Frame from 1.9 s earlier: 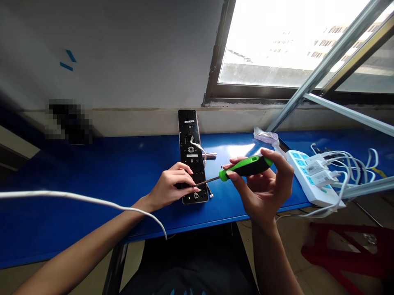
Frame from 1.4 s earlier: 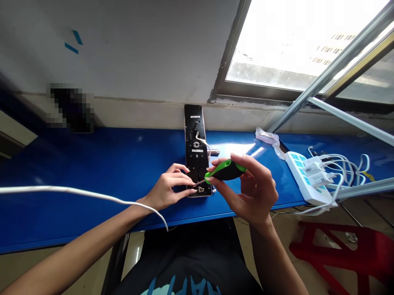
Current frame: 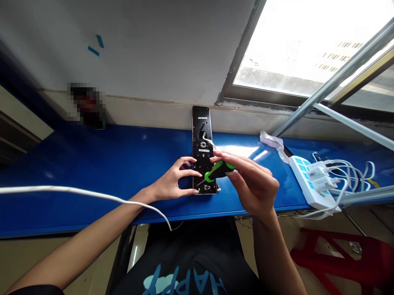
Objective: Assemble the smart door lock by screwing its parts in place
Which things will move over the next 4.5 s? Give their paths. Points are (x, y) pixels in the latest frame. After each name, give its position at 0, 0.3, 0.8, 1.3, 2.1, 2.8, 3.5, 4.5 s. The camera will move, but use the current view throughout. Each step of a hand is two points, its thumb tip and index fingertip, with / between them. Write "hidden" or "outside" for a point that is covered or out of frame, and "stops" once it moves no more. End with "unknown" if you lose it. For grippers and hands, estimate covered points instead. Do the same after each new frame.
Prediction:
green and black screwdriver: (217, 171) (220, 170) (220, 171) (218, 173) (222, 177) (220, 171) (221, 164) (271, 159)
left hand: (197, 193)/(201, 178) (197, 192)/(201, 177) (197, 193)/(200, 178) (197, 193)/(201, 177) (196, 190)/(201, 178) (195, 190)/(200, 177) (195, 190)/(201, 177) (228, 168)/(228, 165)
right hand: (228, 174)/(224, 157) (234, 169)/(226, 152) (227, 173)/(225, 155) (213, 178)/(220, 161) (219, 179)/(223, 160) (221, 175)/(219, 155) (209, 174)/(219, 146) (260, 160)/(280, 146)

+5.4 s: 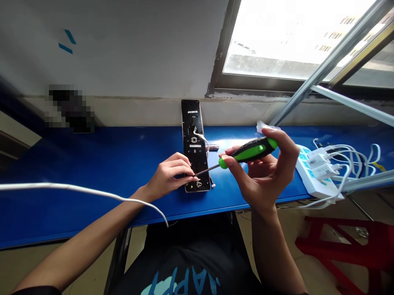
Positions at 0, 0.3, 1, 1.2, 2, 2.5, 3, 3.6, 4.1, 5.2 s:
green and black screwdriver: (245, 153) (222, 146) (194, 142) (192, 135) (197, 151) (197, 161) (199, 159) (195, 162) (200, 162) (192, 163)
black smart door lock panel: (195, 146) (195, 146) (193, 146) (194, 147) (193, 153) (194, 158) stops
left hand: (198, 180)/(196, 178) (195, 174)/(189, 172) (190, 170)/(188, 160) (191, 169)/(187, 150) (191, 183)/(192, 157) (191, 188)/(194, 164) (192, 192)/(195, 166) stops
right hand: (229, 159)/(265, 131) (207, 157)/(230, 122) (182, 150)/(183, 122) (198, 137)/(187, 109) (210, 149)/(194, 130) (200, 168)/(201, 146) (201, 164)/(198, 140) (198, 168)/(194, 145) (193, 167)/(191, 145) (184, 171)/(182, 148)

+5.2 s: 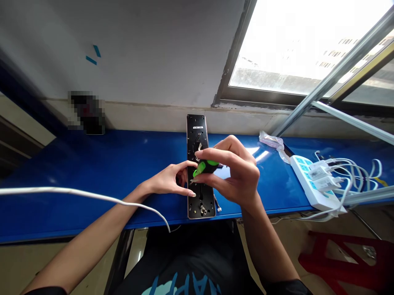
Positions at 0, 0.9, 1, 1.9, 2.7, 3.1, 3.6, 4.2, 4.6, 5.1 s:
green and black screwdriver: (204, 168) (259, 153) (259, 153) (263, 157) (273, 154) (257, 156) (244, 165) (242, 164) (237, 143) (228, 145)
left hand: (195, 196)/(199, 169) (225, 163)/(222, 166) (224, 164)/(222, 166) (223, 171)/(225, 170) (218, 168)/(220, 167) (212, 176)/(207, 174) (213, 188)/(211, 183) (207, 184)/(213, 182) (195, 170)/(210, 169) (197, 170)/(207, 166)
right hand: (196, 174)/(197, 154) (254, 157)/(261, 139) (254, 156)/(260, 140) (258, 160)/(267, 144) (257, 162)/(296, 140) (243, 165)/(277, 137) (234, 174)/(252, 146) (231, 172)/(247, 146) (228, 152)/(241, 122) (223, 151)/(226, 128)

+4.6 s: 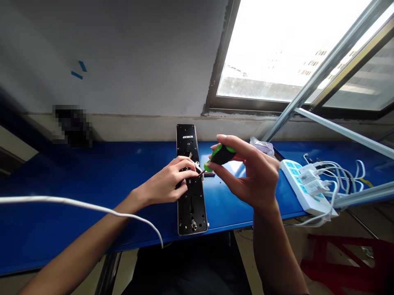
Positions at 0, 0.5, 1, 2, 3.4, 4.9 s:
green and black screwdriver: (219, 157) (212, 158) (212, 155) (209, 156) (216, 158) (230, 158)
left hand: (185, 181)/(199, 180) (187, 181)/(197, 177) (187, 183)/(196, 177) (188, 183)/(197, 178) (189, 181)/(198, 176) (188, 186)/(191, 185)
right hand: (212, 164)/(219, 138) (208, 164)/(208, 141) (224, 154)/(214, 131) (216, 153)/(211, 132) (209, 165)/(215, 140) (220, 161)/(243, 138)

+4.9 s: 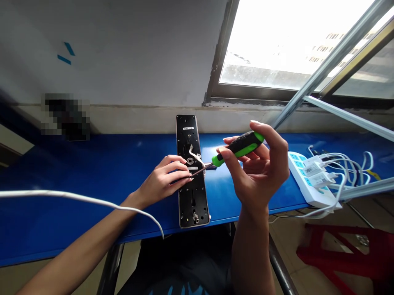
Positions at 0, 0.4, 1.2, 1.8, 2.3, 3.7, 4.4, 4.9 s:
green and black screwdriver: (236, 149) (232, 151) (228, 153) (195, 129) (187, 126) (190, 127) (190, 127) (190, 122)
left hand: (189, 180)/(192, 178) (185, 179)/(193, 174) (187, 181)/(191, 179) (184, 173)/(187, 157) (184, 172)/(185, 157) (184, 169)/(180, 150) (181, 164)/(180, 150) (181, 164)/(178, 150)
right hand: (224, 152)/(252, 126) (219, 155)/(248, 128) (216, 156)/(239, 131) (191, 140)/(191, 103) (193, 127)/(183, 100) (199, 130)/(186, 108) (196, 133)/(187, 108) (202, 120)/(185, 97)

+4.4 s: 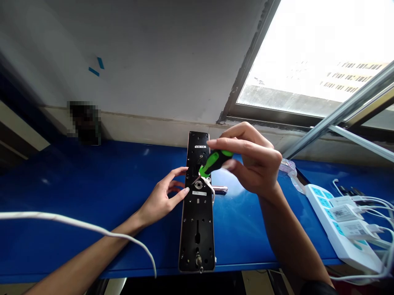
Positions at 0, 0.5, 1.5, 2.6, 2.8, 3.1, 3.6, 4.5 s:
green and black screwdriver: (213, 162) (212, 153) (212, 161) (206, 153) (203, 160) (205, 155) (211, 154) (235, 182)
left hand: (189, 187)/(189, 169) (189, 187)/(188, 169) (189, 185)/(187, 168) (190, 187)/(185, 166) (190, 187)/(185, 167) (190, 187)/(184, 166) (191, 187)/(186, 167) (212, 199)/(216, 179)
right hand: (218, 169)/(213, 141) (225, 151)/(211, 127) (207, 171)/(210, 144) (203, 168)/(198, 133) (197, 173)/(194, 144) (194, 169)/(194, 139) (198, 168)/(201, 141) (230, 181)/(235, 179)

